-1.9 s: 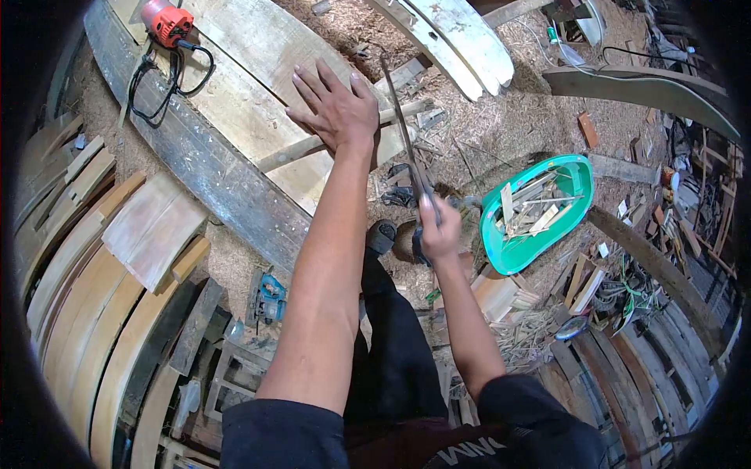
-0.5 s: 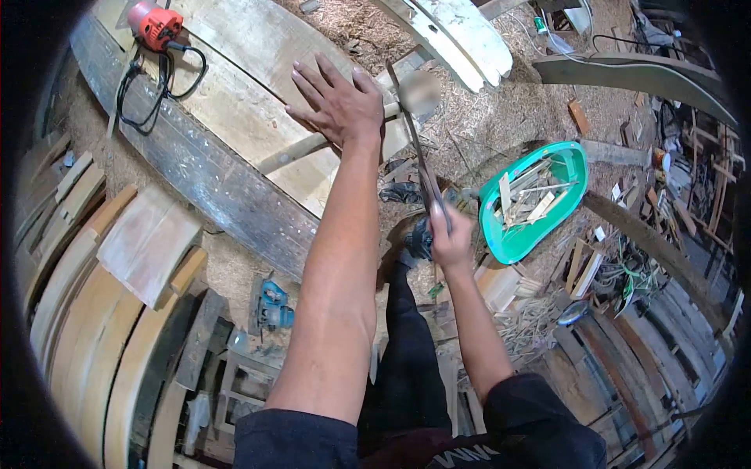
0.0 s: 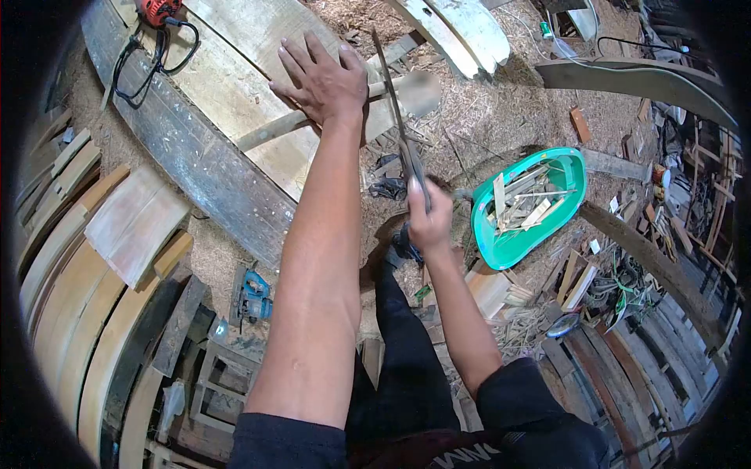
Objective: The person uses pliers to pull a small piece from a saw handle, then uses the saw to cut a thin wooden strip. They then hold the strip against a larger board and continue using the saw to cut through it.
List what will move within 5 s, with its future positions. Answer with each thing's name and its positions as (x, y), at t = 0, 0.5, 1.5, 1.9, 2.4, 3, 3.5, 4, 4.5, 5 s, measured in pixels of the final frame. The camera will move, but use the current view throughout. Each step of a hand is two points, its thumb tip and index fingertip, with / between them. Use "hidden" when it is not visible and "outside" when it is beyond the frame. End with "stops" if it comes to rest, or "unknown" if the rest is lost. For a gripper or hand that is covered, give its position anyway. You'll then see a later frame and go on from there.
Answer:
hand saw: (402, 135) (413, 175) (413, 170) (414, 169) (400, 120) (416, 167) (399, 116) (410, 149) (412, 152) (400, 119)
right hand: (410, 185)/(412, 202) (422, 230)/(418, 242) (421, 218)/(418, 232) (424, 226)/(420, 240) (413, 172)/(413, 190) (428, 226)/(424, 238) (414, 167)/(412, 184) (422, 206)/(422, 223) (423, 205)/(422, 220) (415, 170)/(413, 188)

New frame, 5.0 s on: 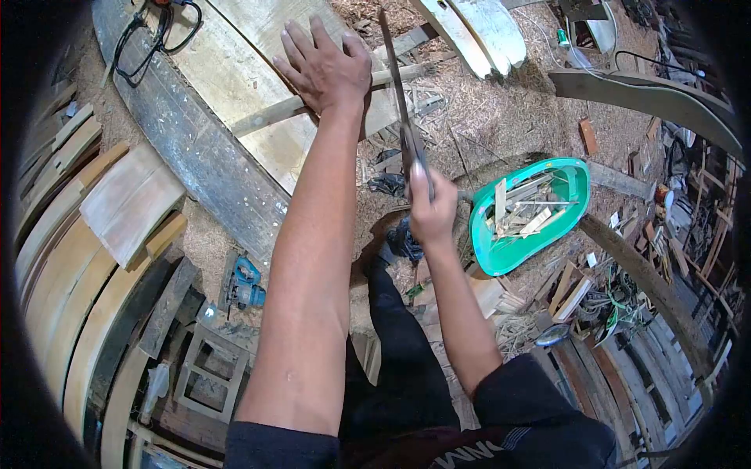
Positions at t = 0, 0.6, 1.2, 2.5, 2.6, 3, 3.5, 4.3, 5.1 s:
hand saw: (404, 115) (413, 141) (411, 158) (414, 144) (416, 139) (414, 157) (405, 180) (411, 190) (394, 187)
thin wooden strip: (297, 104) (296, 105) (296, 104) (298, 106) (297, 106) (296, 110) (307, 132) (291, 147) (286, 146)
left hand: (349, 33)/(312, 15) (348, 34)/(312, 15) (347, 34)/(311, 15) (348, 38)/(311, 18) (346, 36)/(311, 17) (366, 65)/(352, 38) (375, 131)/(374, 97) (362, 138)/(373, 124) (337, 89)/(302, 62)
right hand: (415, 171)/(411, 189) (424, 200)/(420, 218) (418, 220)/(415, 237) (428, 207)/(424, 222) (432, 208)/(427, 222) (418, 209)/(415, 221) (401, 232)/(406, 245) (407, 245)/(406, 255) (397, 243)/(397, 255)

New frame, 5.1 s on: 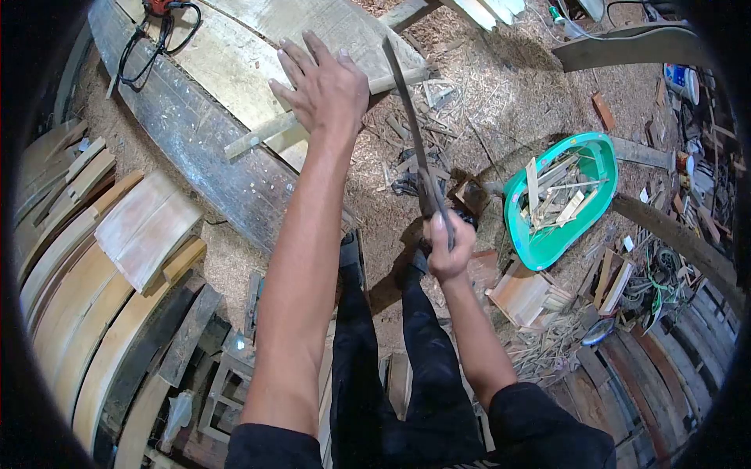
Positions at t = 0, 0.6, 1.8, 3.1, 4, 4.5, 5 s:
hand saw: (420, 152) (435, 160) (427, 134) (444, 82) (419, 41) (448, 92) (416, 38)
thin wooden strip: (293, 120) (292, 115) (291, 112) (305, 67) stops
left hand: (342, 52)/(303, 33) (340, 47)/(300, 30) (327, 42)/(287, 29) (341, 4)/outside stops
right hand: (432, 217)/(435, 235) (461, 223)/(458, 237) (451, 198)/(457, 218) (476, 142)/(479, 168) (449, 94)/(454, 123) (473, 142)/(477, 173) (445, 81)/(452, 112)

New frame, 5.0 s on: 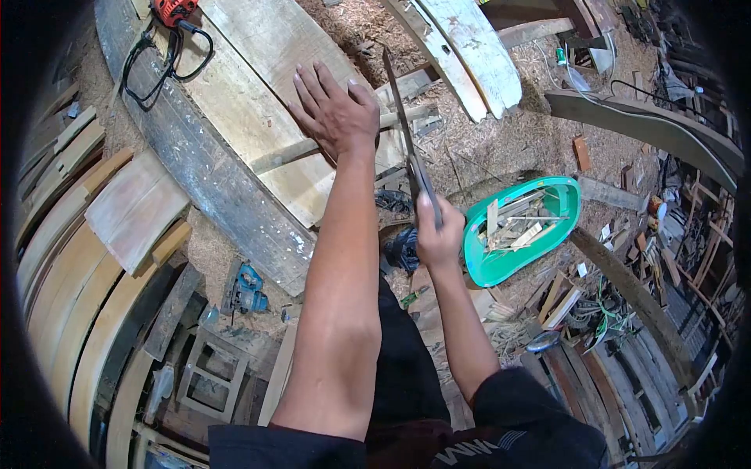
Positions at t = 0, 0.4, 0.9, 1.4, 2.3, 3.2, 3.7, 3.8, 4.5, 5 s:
hand saw: (410, 147) (411, 150) (421, 204) (412, 160) (421, 199) (410, 149) (422, 194) (422, 189) (425, 163) (463, 212)
left hand: (351, 81)/(316, 61) (354, 83)/(317, 61) (352, 81)/(316, 61) (352, 82)/(316, 62) (354, 84)/(317, 63) (353, 82)/(316, 63) (351, 81)/(316, 62) (352, 82)/(316, 62) (354, 82)/(317, 63) (377, 87)/(345, 70)
right hand: (421, 197)/(422, 217) (419, 201)/(418, 215) (426, 258)/(424, 271) (422, 213)/(421, 228) (429, 257)/(426, 268) (420, 197)/(422, 213) (429, 252)/(428, 258) (431, 245)/(431, 257) (442, 217)/(436, 233) (489, 256)/(478, 280)

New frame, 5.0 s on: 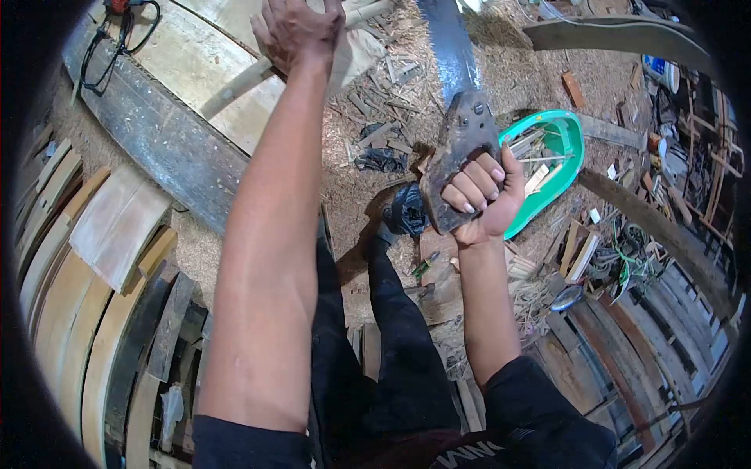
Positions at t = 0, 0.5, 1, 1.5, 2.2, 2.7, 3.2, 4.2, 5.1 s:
hand saw: (461, 91) (486, 132) (397, 64) (399, 70) (397, 68) (402, 73) (385, 42) (376, 26) (405, 74)
left hand: outside outside outside outside outside (295, 0)/outside outside (298, 1)/outside outside
right hand: (511, 147)/(505, 180) (502, 183)/(500, 219) (417, 117)/(424, 141) (417, 124)/(424, 146) (416, 125)/(424, 147) (424, 124)/(431, 150) (410, 91)/(416, 119) (403, 67)/(411, 95) (428, 124)/(432, 150)

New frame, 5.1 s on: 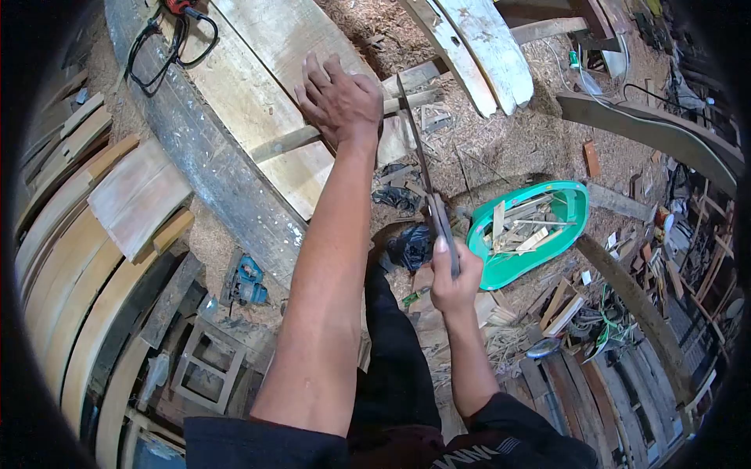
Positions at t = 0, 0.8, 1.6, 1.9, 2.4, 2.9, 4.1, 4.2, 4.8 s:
hand saw: (428, 185) (423, 151) (446, 183) (444, 172) (443, 247) (528, 454) hidden hidden hidden
thin wooden strip: (313, 134) (314, 133) (314, 135) (312, 137) (358, 159) (327, 422) hidden hidden hidden
left hand: (349, 70)/(329, 52) (352, 73)/(332, 53) (353, 74)/(333, 57) (377, 93)/(361, 73) (357, 168)/(352, 151) (331, 431)/(321, 414) unknown
right hand: (434, 236)/(433, 251) (436, 202)/(432, 214) (442, 240)/(442, 251) (428, 217)/(431, 227) (411, 285)/(411, 294) (433, 460)/(448, 453) unknown

